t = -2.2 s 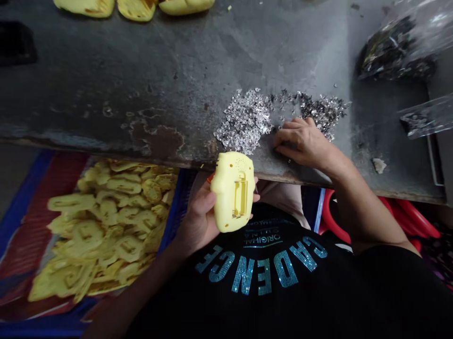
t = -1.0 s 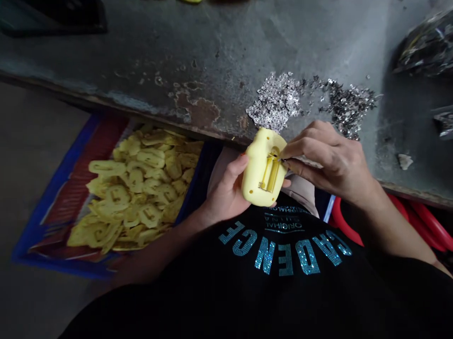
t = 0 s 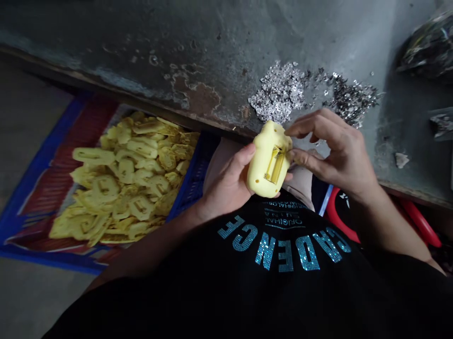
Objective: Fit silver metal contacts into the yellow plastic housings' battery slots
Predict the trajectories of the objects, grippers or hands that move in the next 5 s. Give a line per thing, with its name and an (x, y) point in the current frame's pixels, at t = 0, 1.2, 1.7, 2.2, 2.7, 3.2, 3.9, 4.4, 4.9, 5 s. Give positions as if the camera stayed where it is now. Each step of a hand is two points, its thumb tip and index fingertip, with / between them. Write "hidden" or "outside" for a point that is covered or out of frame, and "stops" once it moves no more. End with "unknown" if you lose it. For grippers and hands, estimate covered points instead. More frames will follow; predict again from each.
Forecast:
yellow plastic housing: (270, 160) (218, 150) hidden hidden hidden hidden hidden hidden hidden hidden
yellow plastic housing: hidden outside outside outside (286, 29) (332, 148) (345, 188) (307, 172) (315, 166) (318, 171)
yellow plastic housing: outside outside outside (239, 16) (237, 92) (223, 82) stops
silver metal contact: hidden hidden hidden hidden hidden hidden hidden (332, 139) (324, 140) (320, 148)
left hand: (261, 139)/(280, 143) (209, 154)/(213, 151) unknown
right hand: (288, 150)/(284, 139) (252, 139)/(247, 121) outside (261, 7)/outside (311, 6)/(307, 12) (331, 131)/(325, 121) (306, 180)/(295, 159) (331, 146)/(327, 143) (326, 144)/(324, 145) (322, 153)/(321, 153)

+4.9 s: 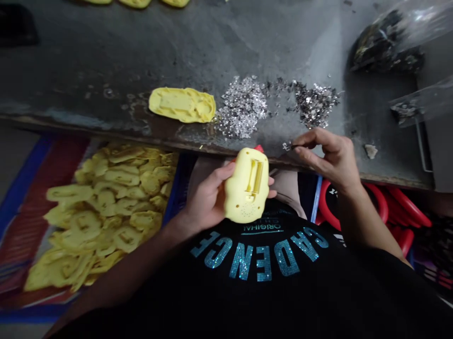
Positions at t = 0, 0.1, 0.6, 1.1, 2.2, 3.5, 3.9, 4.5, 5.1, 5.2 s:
yellow plastic housing: (247, 186) (243, 193) (227, 225) (229, 228) (219, 236) (215, 233) (190, 204) (167, 178) (173, 183) (169, 186)
silver metal contact: (288, 146) (280, 156) (265, 169) (268, 170) (264, 173) hidden hidden (208, 191) (217, 195) (218, 196)
left hand: (238, 161)/(260, 163) (242, 163)/(263, 163) (245, 167)/(273, 181) (251, 170)/(276, 176) (243, 170)/(265, 171) (231, 220)/(232, 182) unknown
right hand: (290, 150)/(290, 151) (283, 160)/(283, 161) (272, 179)/(263, 179) (275, 178)/(266, 177) (279, 184)/(266, 177) (243, 200)/(248, 187) (226, 189)/(225, 185) (277, 137)/(275, 135) (247, 154)/(249, 157) (248, 155)/(250, 158)

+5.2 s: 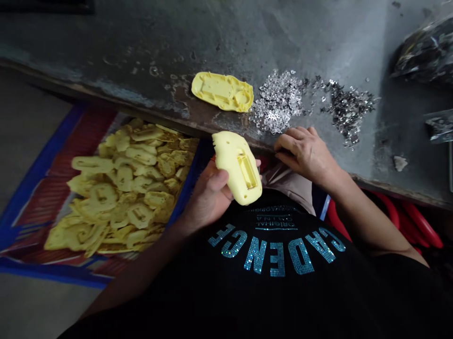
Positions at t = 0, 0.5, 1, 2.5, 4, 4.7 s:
yellow plastic housing: (237, 168) (261, 180) (285, 186) (287, 184) (285, 188) (287, 196)
silver metal contact: (251, 186) (262, 201) (286, 208) hidden (284, 203) (285, 211)
silver metal contact: hidden (284, 165) (303, 178) (295, 174) (293, 178) (295, 187)
left hand: (223, 165)/(241, 148) (246, 173)/(270, 150) (281, 180)/(289, 155) (281, 179)/(285, 166) (274, 173)/(298, 170) (275, 183)/(300, 172)
right hand: (276, 150)/(277, 153) (286, 170)/(290, 169) (305, 187)/(308, 183) (295, 175)/(299, 178) (303, 181)/(296, 176) (307, 191)/(296, 189)

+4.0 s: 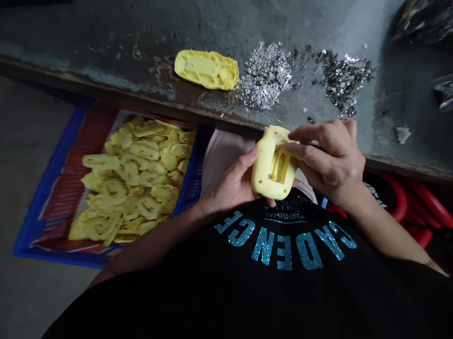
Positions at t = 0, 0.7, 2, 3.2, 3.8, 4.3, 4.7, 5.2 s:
yellow plastic housing: (275, 163) (276, 170) (280, 178) (279, 172) (279, 173) (278, 171) (276, 168) (276, 166)
silver metal contact: (274, 178) (275, 186) (276, 194) (279, 192) (278, 191) (277, 189) hidden hidden
silver metal contact: (280, 149) (280, 157) (285, 165) (288, 160) (286, 158) (284, 157) (284, 160) hidden
left hand: (258, 144)/(289, 146) (258, 152)/(290, 148) (263, 164)/(294, 152) (263, 162)/(284, 141) (265, 161)/(289, 149) (266, 158)/(290, 150) (267, 162)/(275, 146) (280, 179)/(274, 151)
right hand: (290, 152)/(282, 147) (293, 160)/(281, 157) (301, 168)/(284, 166) (295, 162)/(289, 160) (287, 157)/(290, 161) (292, 159)/(286, 155) (284, 165)/(279, 135) (276, 166)/(275, 131)

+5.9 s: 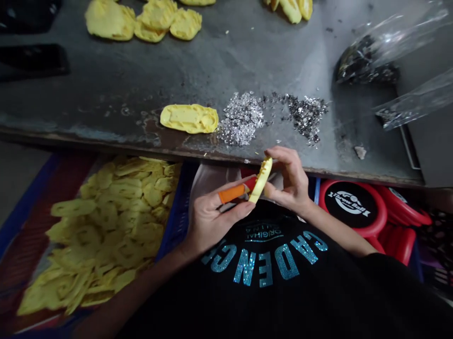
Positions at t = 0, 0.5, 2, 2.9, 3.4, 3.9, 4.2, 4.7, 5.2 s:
yellow plastic housing: (260, 180) (231, 179) (252, 193) (256, 190) (237, 185) hidden hidden hidden hidden
yellow plastic housing: (189, 119) (189, 119) (189, 119) (189, 119) (189, 119) (185, 119) (156, 128) (250, 220) (245, 200)
silver metal contact: hidden (236, 195) (253, 208) hidden hidden hidden hidden hidden hidden
silver metal contact: hidden (278, 123) (258, 183) hidden hidden hidden hidden hidden hidden
left hand: (253, 203)/(252, 181) (215, 166)/(240, 161) (235, 168)/(259, 164) (250, 190)/(252, 162) (236, 200)/(235, 184) unknown
right hand: (261, 184)/(265, 154) (280, 127)/(274, 127) (266, 190)/(260, 188) (258, 188)/(251, 158) (243, 180)/(233, 154) (193, 138)/(184, 108) (168, 153)/(136, 106) (308, 161)/(306, 157) (312, 151)/(308, 151)

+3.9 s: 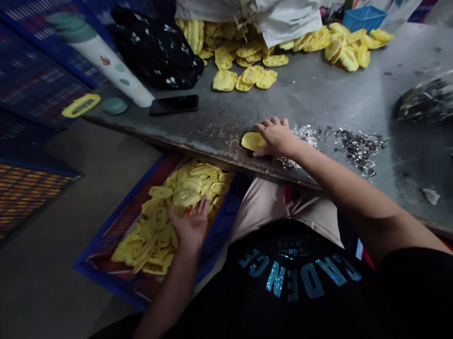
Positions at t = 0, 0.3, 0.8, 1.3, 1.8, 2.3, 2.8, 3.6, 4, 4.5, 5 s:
yellow plastic housing: (256, 142) (249, 149) (300, 236) (299, 216) (310, 203) (308, 215) (309, 216) (308, 215) (311, 214) (314, 218) (275, 211)
silver metal contact: hidden hidden hidden (362, 179) (365, 185) (326, 191) (323, 192) (325, 195) (323, 199) (324, 202) (292, 211)
right hand: (257, 156)/(256, 133) (250, 166)/(240, 134) (364, 192)/(360, 188) (366, 183)/(360, 182) (363, 189)/(359, 188) (330, 200)/(326, 197) (329, 198)/(326, 199) (329, 198)/(322, 194) (321, 200)/(319, 190) (320, 205)/(320, 194) (303, 211)/(295, 204)

